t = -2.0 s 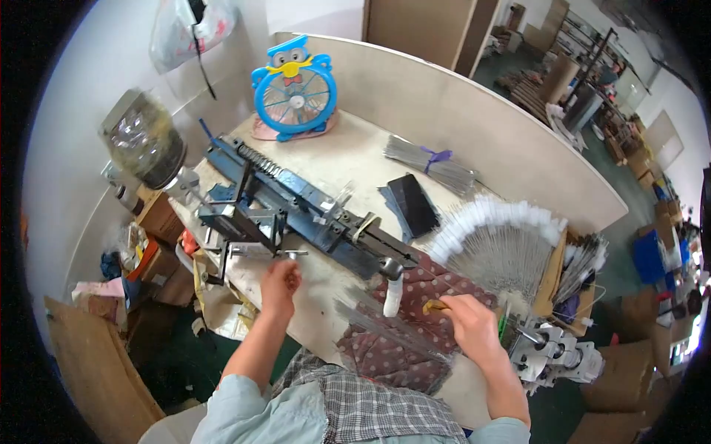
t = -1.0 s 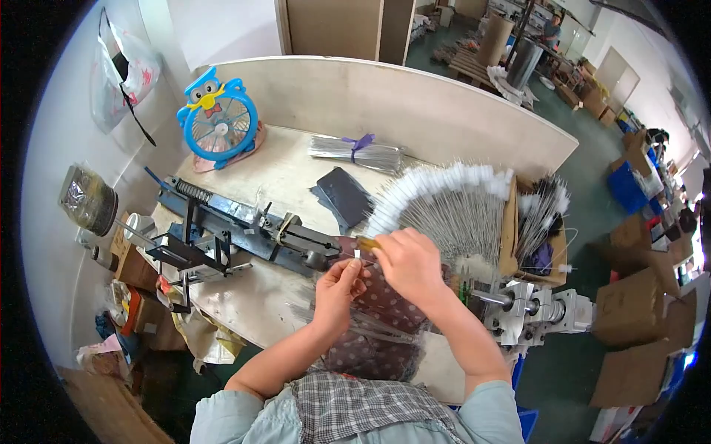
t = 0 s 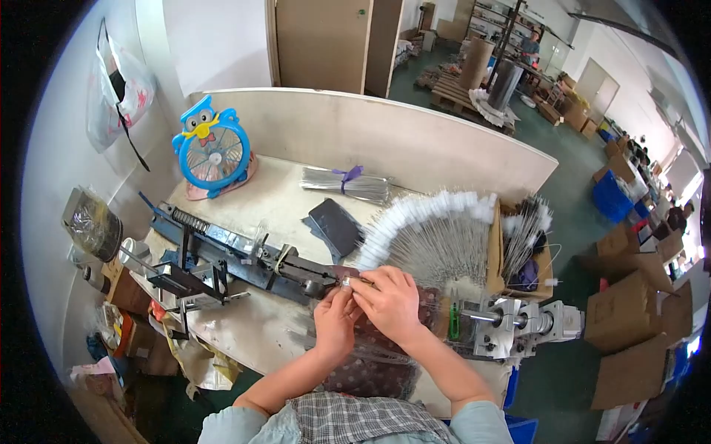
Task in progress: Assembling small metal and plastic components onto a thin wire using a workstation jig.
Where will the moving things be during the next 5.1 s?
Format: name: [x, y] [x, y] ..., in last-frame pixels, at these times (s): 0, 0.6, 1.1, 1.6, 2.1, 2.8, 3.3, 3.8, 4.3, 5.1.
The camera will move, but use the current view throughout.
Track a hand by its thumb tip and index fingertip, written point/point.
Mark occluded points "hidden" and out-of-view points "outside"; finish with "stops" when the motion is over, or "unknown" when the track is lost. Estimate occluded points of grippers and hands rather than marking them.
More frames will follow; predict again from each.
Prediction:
white-wrapped clamp lever: [334, 314] [334, 314] [334, 314] [334, 314] [334, 314] [334, 314] [334, 314] [334, 314] [284, 291] [307, 310]
thin wire brush stem: hidden hidden hidden hidden [383, 296] [399, 305] [399, 305] [399, 305] [399, 305] [392, 302]
white bristle tuft: [347, 282] [346, 286] [348, 286] [352, 286] [359, 287] [359, 287] [359, 287] [359, 287] [359, 287] [362, 304]
left hand: [346, 288]/[351, 289] [347, 292]/[352, 289] [349, 290]/[353, 288] [354, 292]/[356, 286] [316, 283]/[350, 282] [233, 318]/[243, 318] [164, 319]/[176, 324] [298, 322]/[303, 314] [276, 289]/[295, 301] [447, 310]/[454, 300]
right hand: [361, 293]/[359, 280] [364, 297]/[362, 282] [363, 296]/[365, 279] [369, 298]/[367, 283] [381, 305]/[380, 294] [369, 428]/[360, 396] outside/[329, 439] [388, 412]/[363, 372] outside/[428, 416] [400, 362]/[401, 349]

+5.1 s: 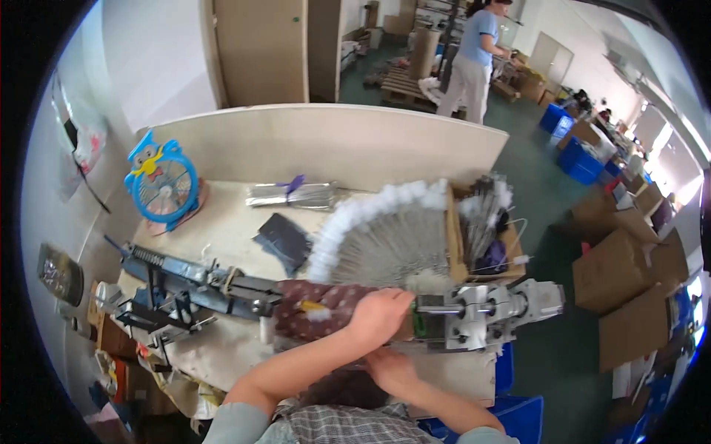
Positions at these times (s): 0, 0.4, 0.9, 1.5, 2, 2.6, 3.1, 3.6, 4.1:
small yellow bristle clip: [312, 306] [312, 306] [312, 306] [312, 306] [312, 306] [312, 306] [309, 314] [321, 327] [331, 305]
white-wrapped clamp lever: [267, 329] [267, 329] [267, 329] [267, 329] [250, 322] [298, 330] [286, 325] [292, 328] hidden
thin wire brush stem: hidden hidden [399, 296] [369, 313] [290, 299] [288, 295] [325, 303] stops
left hand: [408, 308]/[414, 296] [392, 301]/[401, 287] [386, 325]/[401, 315] [374, 309]/[383, 311] [259, 320]/[283, 329] [299, 321]/[297, 334] [303, 334]/[288, 335] [200, 330]/[208, 332] [297, 320]/[304, 322]
right hand: [373, 366]/[372, 354] [376, 356]/[372, 348] [428, 294]/[421, 287] [409, 319]/[405, 311] [297, 306]/[299, 300] [299, 299]/[298, 293] [316, 317]/[312, 305] [325, 332]/[329, 322] [345, 305]/[341, 296]

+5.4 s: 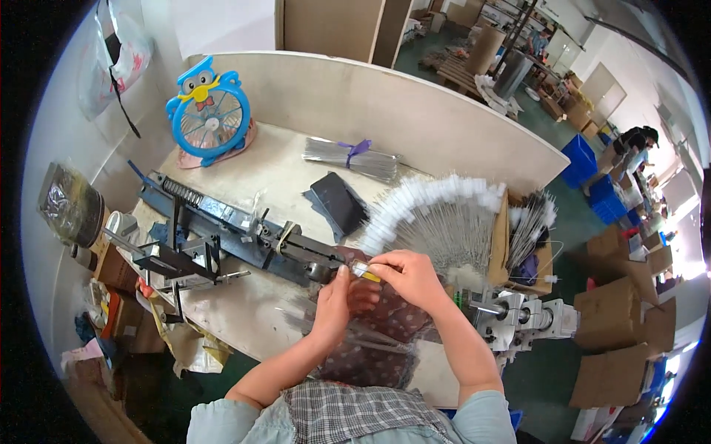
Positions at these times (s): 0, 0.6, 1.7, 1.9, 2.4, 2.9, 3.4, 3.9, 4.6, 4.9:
thin wire brush stem: hidden hidden hidden hidden hidden hidden [425, 283] [453, 297] stops
white bristle tuft: [359, 269] [362, 269] [362, 274] [361, 274] [367, 275] [368, 274] [383, 277] stops
left hand: [345, 268]/[365, 278] [347, 274]/[356, 272] [350, 274]/[359, 270] [345, 275]/[356, 272] [353, 278]/[359, 272] [340, 271]/[356, 270] [322, 270]/[347, 273] [267, 299]/[263, 284] [189, 304]/[197, 299] [353, 301]/[348, 297]
right hand: [375, 270]/[374, 264] [370, 282]/[371, 266] [372, 284]/[372, 268] [366, 283]/[367, 266] [373, 284]/[375, 270] [369, 284]/[374, 267] [393, 296]/[395, 285] [392, 344]/[393, 335] [412, 347]/[409, 343] [424, 350]/[418, 343]

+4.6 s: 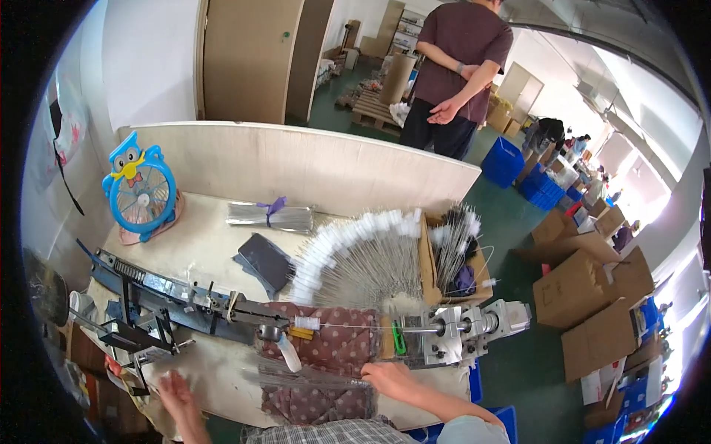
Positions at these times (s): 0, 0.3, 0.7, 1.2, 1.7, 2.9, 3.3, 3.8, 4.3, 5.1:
small yellow bristle clip: [300, 332] [300, 332] [300, 332] [300, 332] [300, 332] [300, 332] [300, 332] [300, 332] [302, 339] [327, 320]
white-wrapped clamp lever: [288, 353] [281, 347] [234, 338] [234, 338] [234, 338] [234, 338] [291, 350] [280, 347] [274, 349] [274, 349]
thin wire brush stem: [339, 325] [339, 325] [339, 325] [337, 346] hidden hidden hidden hidden hidden hidden
thin wire brush stem: hidden hidden hidden hidden hidden [292, 323] [281, 319] [311, 322] stops
white bristle tuft: [307, 323] [307, 323] [307, 323] [310, 351] hidden hidden hidden hidden hidden hidden
left hand: [157, 376]/[162, 370] [296, 348]/[291, 346] [247, 349]/[273, 361] [386, 332]/[391, 319] [366, 317]/[374, 306] [284, 366]/[287, 361] [270, 342]/[275, 354] [291, 340]/[294, 346] [196, 350]/[203, 352] [307, 333]/[315, 338]
right hand: [368, 379]/[364, 375] [380, 378]/[373, 374] [410, 374]/[405, 371] [378, 392]/[372, 382] [423, 382]/[420, 377] [303, 330]/[306, 325] [281, 322]/[282, 317] [312, 345]/[305, 334] [307, 345]/[311, 337] [343, 321]/[340, 311]

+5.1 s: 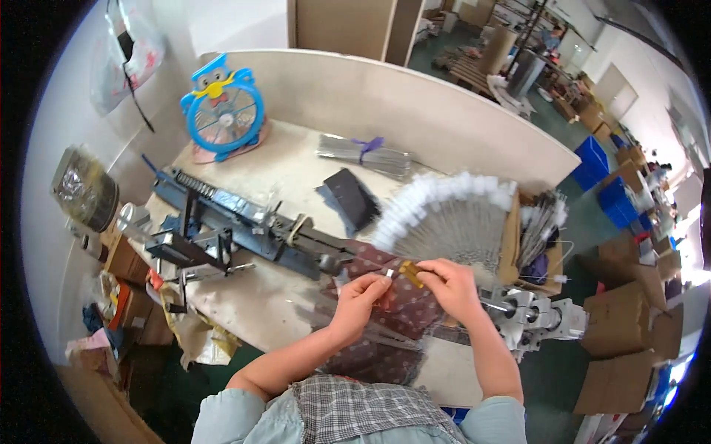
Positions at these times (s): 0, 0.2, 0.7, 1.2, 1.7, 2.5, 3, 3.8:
small yellow bristle clip: [410, 273] [416, 285] [376, 257] [382, 265] [380, 266] stops
white bristle tuft: [389, 274] [418, 281] [403, 267] [363, 260] [375, 264] [363, 269] [368, 273] [471, 296]
left hand: [383, 283]/[390, 289] [394, 279]/[400, 285] [365, 266]/[373, 270] [348, 259]/[374, 262] [363, 265]/[371, 262] [366, 264]/[370, 269] [370, 268]/[371, 265] [326, 251]/[348, 253]
right hand: [424, 278]/[424, 267] [427, 287]/[425, 277] [384, 262]/[386, 254] [377, 274]/[384, 257] [381, 275]/[379, 261] [383, 278]/[384, 260] [386, 278]/[387, 263] [391, 284]/[393, 281]

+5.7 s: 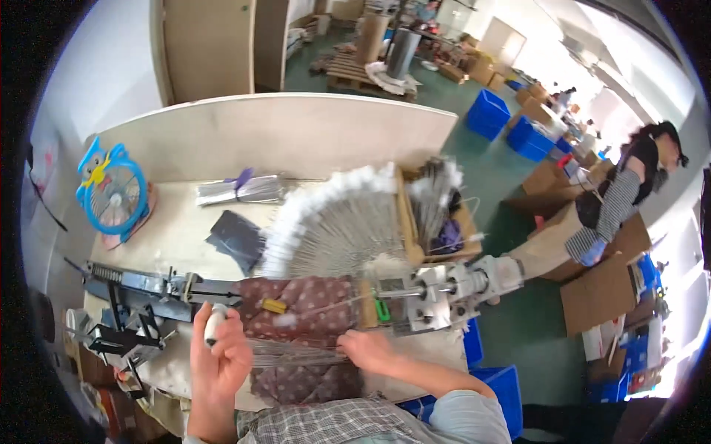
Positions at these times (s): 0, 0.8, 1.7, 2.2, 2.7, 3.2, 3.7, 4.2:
small yellow bristle clip: [273, 305] [273, 305] [273, 305] [273, 305] [273, 305] [273, 305] [278, 321] [282, 336]
white-wrapped clamp lever: [216, 324] [191, 337] [191, 337] [191, 337] [250, 336] [246, 339] stops
thin wire brush stem: hidden hidden [343, 294] [241, 307] [226, 307] [243, 318] stops
left hand: [211, 314]/[225, 321] [327, 284]/[334, 271] [263, 369]/[263, 360] [256, 350]/[258, 341] [240, 327]/[249, 340] [256, 327]/[260, 330] [177, 347]/[185, 348] [166, 353]/[172, 354]
right hand: [338, 351]/[339, 348] [348, 353]/[343, 345] [356, 285]/[355, 279] [266, 309]/[268, 303] [245, 304]/[247, 303] [266, 317]/[263, 307] [272, 328]/[274, 319] [290, 335]/[286, 325]

